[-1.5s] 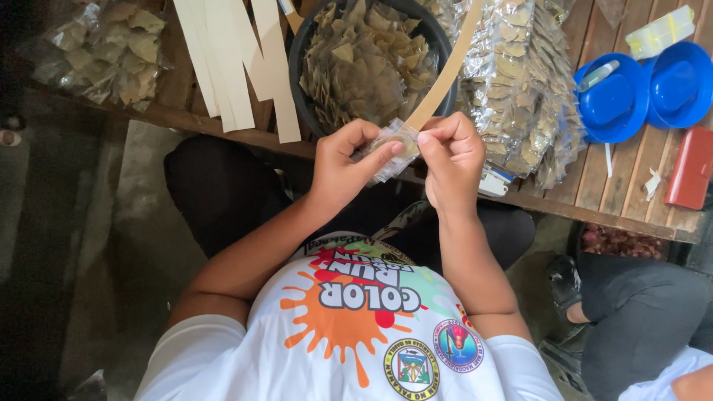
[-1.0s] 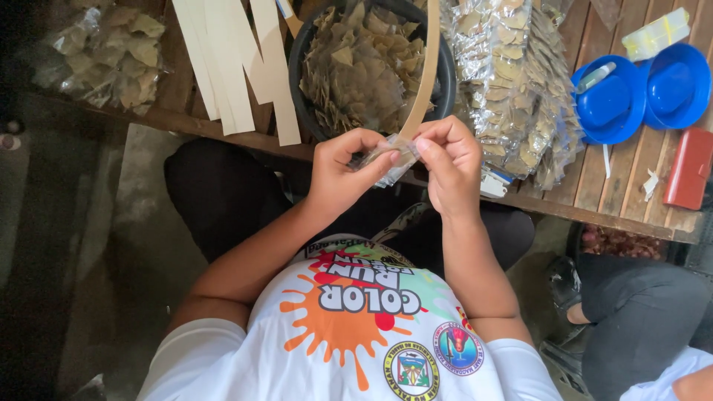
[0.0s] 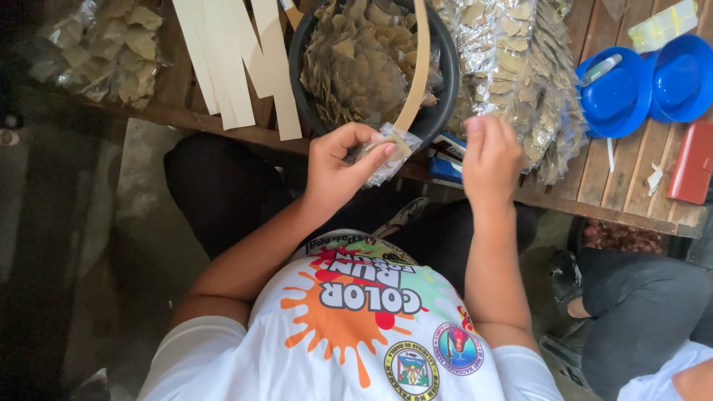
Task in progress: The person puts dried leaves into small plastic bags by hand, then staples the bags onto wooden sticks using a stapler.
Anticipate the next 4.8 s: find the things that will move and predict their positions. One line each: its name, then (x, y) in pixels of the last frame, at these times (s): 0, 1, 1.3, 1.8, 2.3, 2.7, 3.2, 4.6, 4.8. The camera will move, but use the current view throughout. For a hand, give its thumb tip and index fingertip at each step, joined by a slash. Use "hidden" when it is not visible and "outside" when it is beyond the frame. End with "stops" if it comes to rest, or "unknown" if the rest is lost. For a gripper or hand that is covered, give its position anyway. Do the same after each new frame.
wooden stick with stapled leaf bags: (408, 113) (453, 130) (465, 135) (475, 134) (476, 124) (387, 93) (368, 85) (363, 73) (363, 73)
blue stapler: (450, 159) (452, 167) (451, 169) (445, 167) (432, 152) (445, 159) (430, 172) stops
left hand: (394, 147)/(384, 143) (417, 165)/(410, 160) (421, 169)/(412, 167) (421, 171)/(415, 166) (444, 174)/(436, 134) (400, 84)/(390, 41) (389, 61)/(380, 29) (410, 137)/(415, 127) (415, 140)/(419, 128)
right hand: (479, 116)/(468, 126) (527, 139)/(453, 136) (519, 133)/(449, 139) (509, 129)/(448, 146) (494, 120)/(449, 139) (469, 137)/(461, 152) (421, 121)/(428, 123) (437, 141)/(444, 128) (431, 146)/(440, 136)

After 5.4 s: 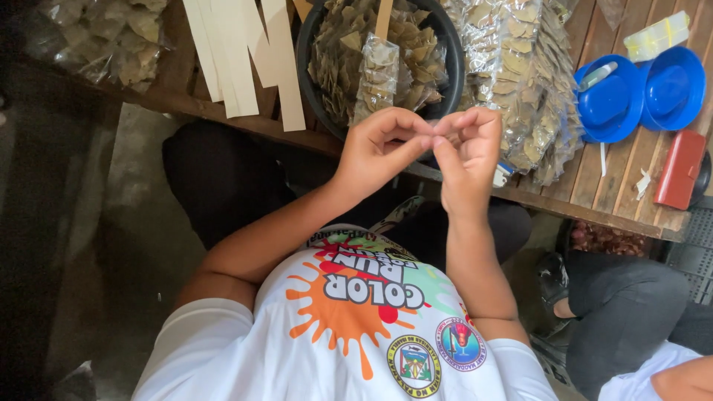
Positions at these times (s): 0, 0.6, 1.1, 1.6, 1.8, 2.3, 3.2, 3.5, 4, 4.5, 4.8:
wooden stick with stapled leaf bags: (379, 65) (379, 65) (379, 65) (379, 65) (379, 65) (379, 65) (386, 80) (407, 94) (447, 127) (450, 125) (440, 121)
small plastic bag of leaves: (429, 145) (424, 140) (425, 140) (412, 153) (417, 151) (411, 157) (376, 182) (386, 213) (436, 156) (419, 153) (415, 147)
left hand: (429, 137)/(428, 127) (416, 125)/(414, 112) (417, 135)/(421, 110) (417, 129)/(416, 126) (416, 132)/(414, 127) (419, 141)/(411, 145) (355, 99)/(355, 107) (398, 114)/(398, 106) (410, 177)/(414, 156) (437, 178)/(431, 133) (427, 161)/(420, 136)
right hand: (439, 134)/(464, 125) (448, 131)/(453, 129) (444, 130)/(443, 129) (439, 129)/(433, 133) (445, 127)/(439, 134) (432, 138)/(431, 146) (386, 156)/(385, 155) (392, 197)/(390, 197) (465, 128)/(463, 135) (450, 135)/(452, 144) (461, 135)/(459, 147)

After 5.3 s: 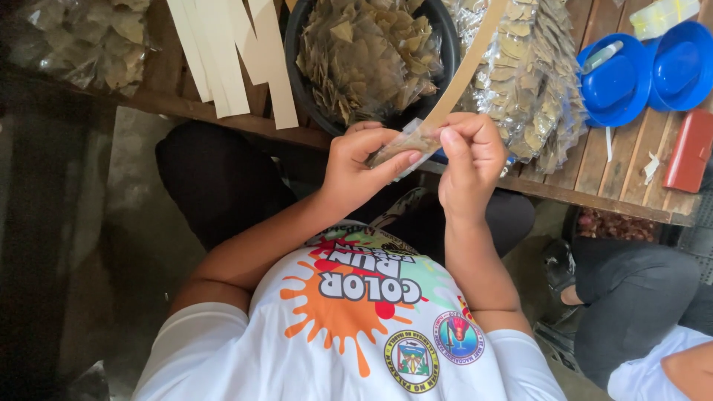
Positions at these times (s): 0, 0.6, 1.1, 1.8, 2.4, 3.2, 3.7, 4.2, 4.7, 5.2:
wooden stick with stapled leaf bags: (436, 117) (432, 115) (421, 108) (420, 111) (450, 122) (458, 127) (460, 111) (388, 57) (357, 69) (358, 57)
blue stapler: (468, 163) (468, 163) (468, 163) (472, 158) (454, 144) (437, 153) (440, 149) (453, 146) (455, 156) (455, 156)
small plastic bag of leaves: (405, 146) (408, 146) (404, 141) (404, 142) (413, 158) (405, 165) hidden hidden hidden hidden
left hand: (417, 155)/(412, 145) (419, 164)/(410, 144) (404, 146)/(402, 141) (405, 151)/(399, 138) (417, 161)/(415, 153) (411, 165)/(410, 158) (444, 166)/(438, 129) (403, 49)/outside (375, 16)/outside (356, 55)/(355, 19)
right hand: (447, 129)/(445, 141) (448, 123)/(450, 137) (472, 113)/(451, 120) (509, 148)/(479, 139) (508, 110)/(450, 114) (477, 122)/(439, 137) (468, 121)/(436, 131) (461, 120)/(456, 137) (436, 94)/(435, 92) (407, 83)/(410, 85)

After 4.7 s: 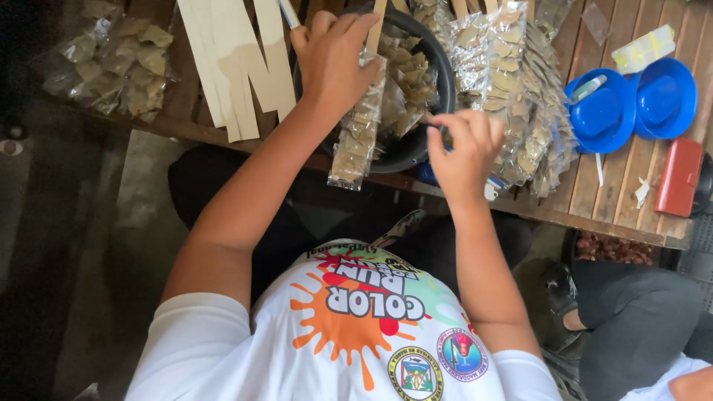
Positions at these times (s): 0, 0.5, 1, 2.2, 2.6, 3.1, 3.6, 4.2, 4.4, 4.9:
small plastic bag of leaves: hidden hidden hidden hidden (379, 149) (409, 157) (411, 167) (410, 170) (414, 170) (411, 159)
left hand: (378, 53)/(375, 15) (361, 88)/(361, 58) (357, 103)/(358, 78) (353, 168)/(362, 154) (354, 160)/(353, 156) (415, 163)/(412, 131) (400, 152)/(413, 151) (406, 157)/(412, 134) (407, 158)/(409, 156) (410, 158)/(405, 156)
right hand: (434, 123)/(434, 121) (407, 112)/(410, 115) (423, 108)/(424, 115) (403, 148)/(408, 147) (390, 149)/(396, 146) (426, 155)/(430, 153) (425, 155)/(428, 153) (425, 157)/(444, 144) (431, 157)/(450, 153) (420, 154)/(435, 153)

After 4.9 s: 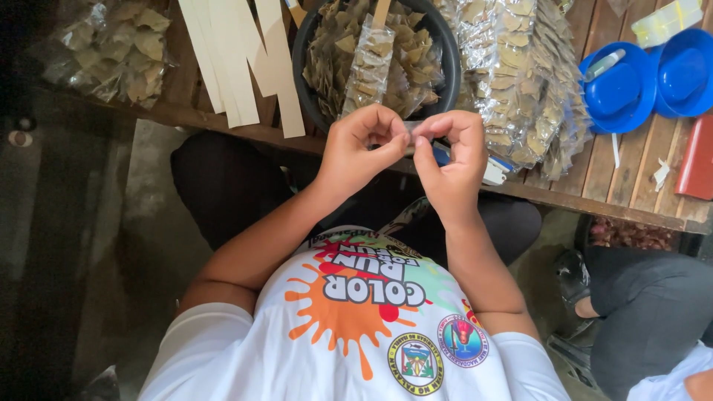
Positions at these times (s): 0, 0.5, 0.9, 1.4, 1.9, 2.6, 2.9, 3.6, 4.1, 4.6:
small plastic bag of leaves: (410, 137) (406, 138) (404, 149) (405, 150) (403, 156) (404, 158) (402, 162) (405, 160) (398, 161) (393, 162)
left hand: (409, 136)/(404, 134) (402, 131)/(400, 127) (400, 134)/(398, 103) (395, 143)/(402, 131) (392, 134)/(388, 138) (402, 147)/(402, 131) (402, 146)/(402, 138) (400, 147)/(397, 102) (397, 154)/(398, 131) (394, 148)/(395, 145)
right hand: (419, 132)/(435, 130) (415, 135)/(434, 129) (422, 135)/(427, 131) (420, 139)/(420, 139) (436, 132)/(435, 130) (405, 155)/(415, 138) (403, 157)/(412, 139) (411, 150)/(450, 117) (408, 146)/(412, 146) (402, 139)/(403, 145)

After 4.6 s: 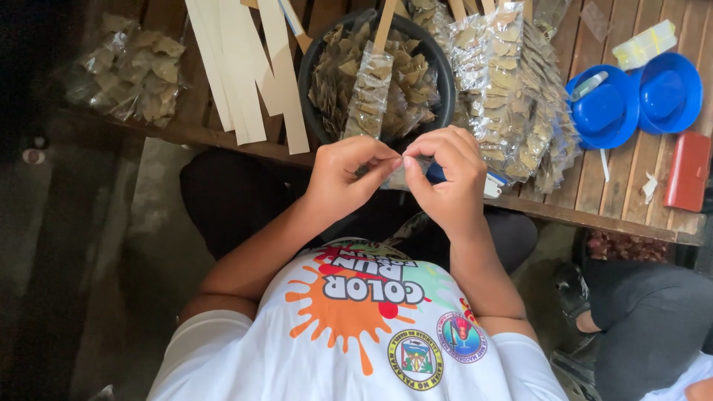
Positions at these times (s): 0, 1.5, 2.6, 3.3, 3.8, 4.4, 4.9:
wooden stick with stapled leaf bags: (371, 87) (447, 117) (425, 119) (434, 137) (478, 152) (488, 152) (437, 141)
blue stapler: (468, 178) (468, 178) (466, 169) (470, 171) (460, 181) (451, 183) (476, 152)
small plastic bag of leaves: (397, 173) (422, 142) (414, 144) (416, 164) (427, 189) hidden hidden
left hand: (397, 160)/(398, 156) (408, 131)/(406, 132) (409, 148)/(401, 147) (412, 164)/(406, 163) (427, 187)/(427, 185) (453, 205)/(441, 160) (442, 171)/(433, 123)
right hand: (404, 151)/(405, 156) (444, 130)/(449, 133) (462, 138)/(457, 135) (513, 158)/(469, 151) (519, 159)/(450, 152) (498, 154)/(448, 165) (527, 140)/(480, 133)

